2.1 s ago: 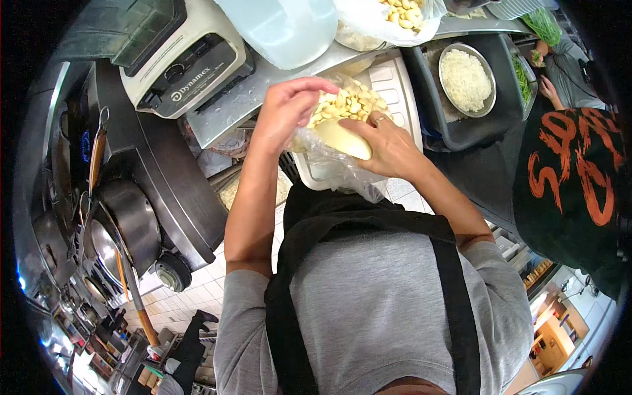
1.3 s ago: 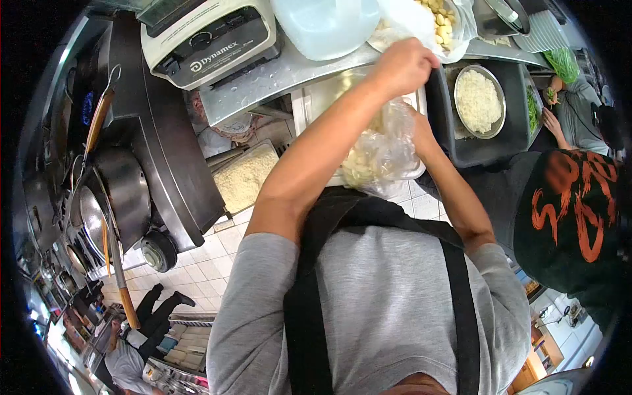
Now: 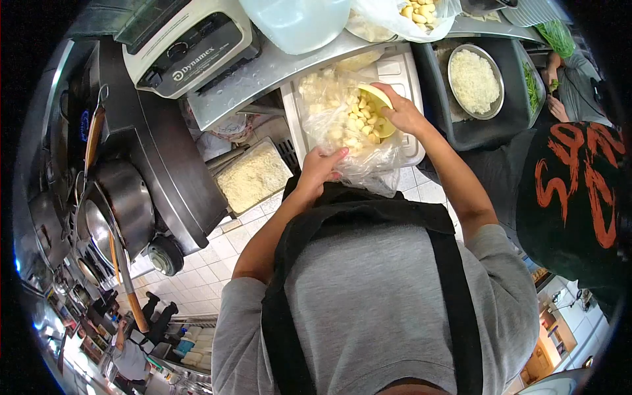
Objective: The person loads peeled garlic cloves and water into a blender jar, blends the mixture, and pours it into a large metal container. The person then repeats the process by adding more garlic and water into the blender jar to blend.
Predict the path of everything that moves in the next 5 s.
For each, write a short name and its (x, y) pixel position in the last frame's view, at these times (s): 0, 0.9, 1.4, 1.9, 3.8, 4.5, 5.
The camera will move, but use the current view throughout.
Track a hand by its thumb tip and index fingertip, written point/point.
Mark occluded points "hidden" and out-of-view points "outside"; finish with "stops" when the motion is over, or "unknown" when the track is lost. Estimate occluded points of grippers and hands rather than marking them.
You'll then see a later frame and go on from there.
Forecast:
yellow plastic bowl: (375, 109) (374, 109) (373, 109) (384, 117) hidden (239, 166) (230, 170)
clear plastic bag of peeled garlic: (346, 128) (358, 108) (340, 119) stops
left hand: (345, 153)/(340, 152) (406, 116)/(409, 110) (315, 122)/(294, 108) (327, 103)/(316, 84) unknown
right hand: (384, 111)/(375, 86) (392, 97)/(381, 92) (393, 97)/(383, 100) (408, 102)/(392, 104) unknown

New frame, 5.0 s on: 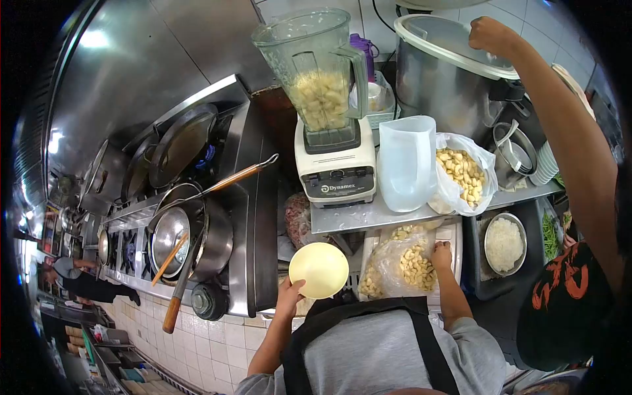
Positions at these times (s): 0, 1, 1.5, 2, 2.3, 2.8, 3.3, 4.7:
yellow plastic bowl: (319, 271) (393, 268) (432, 263) (422, 264) (425, 263) (429, 270) (443, 259) (418, 266)

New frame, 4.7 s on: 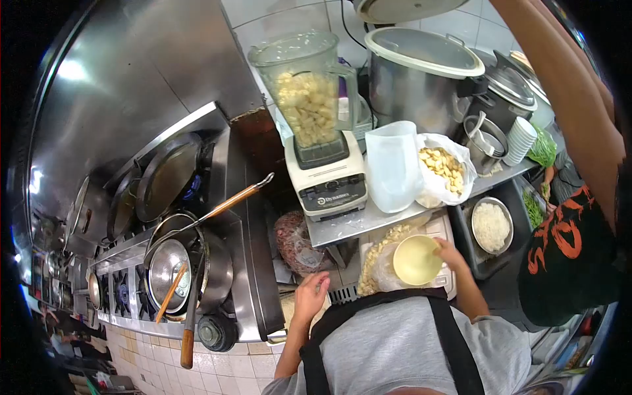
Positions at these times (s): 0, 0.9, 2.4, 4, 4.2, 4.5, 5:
translucent plastic water pitcher: (393, 167) (396, 169) (399, 36) (410, 66) (424, 89) (413, 156) (393, 166)
black blender lid: (216, 332) (216, 332) (216, 332) (216, 332) (216, 332) (214, 323) (245, 322)
left hand: (328, 281)/(326, 274) (323, 298)/(320, 292) (320, 295)/(318, 290) (232, 347)/(236, 342) (226, 347)/(234, 344) (227, 321)/(197, 327) (256, 324)/(222, 313)
right hand: (433, 253)/(428, 242) (404, 138)/(406, 149) outside outside (406, 10)/(410, 15) (409, 112)/(421, 126) (398, 140)/(405, 153)

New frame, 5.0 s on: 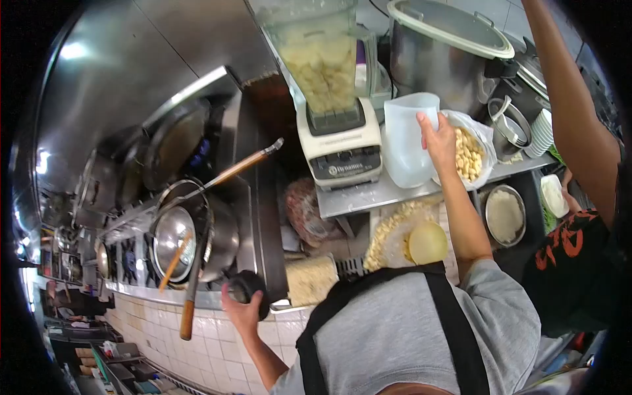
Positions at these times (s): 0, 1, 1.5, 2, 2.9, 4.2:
black blender lid: (247, 292) (312, 0) hidden hidden (316, 8) (318, 8)
left hand: (258, 295)/(225, 283) outside unknown
right hand: (419, 113)/(425, 128) (411, 108)/(419, 108) unknown

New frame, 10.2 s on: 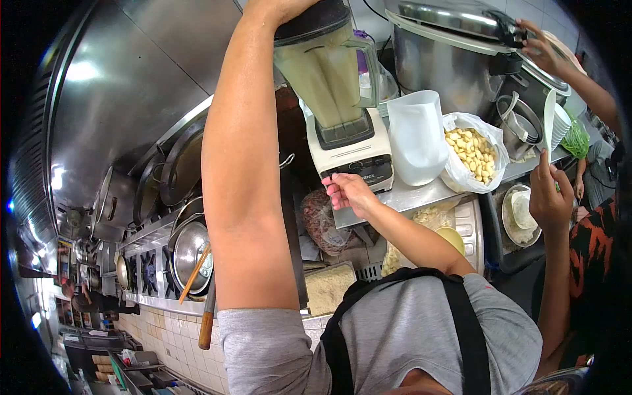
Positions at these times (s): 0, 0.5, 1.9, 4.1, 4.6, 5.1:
clear blender jar: (324, 80) (324, 80) (324, 80) (324, 80) (318, 89) (311, 102)

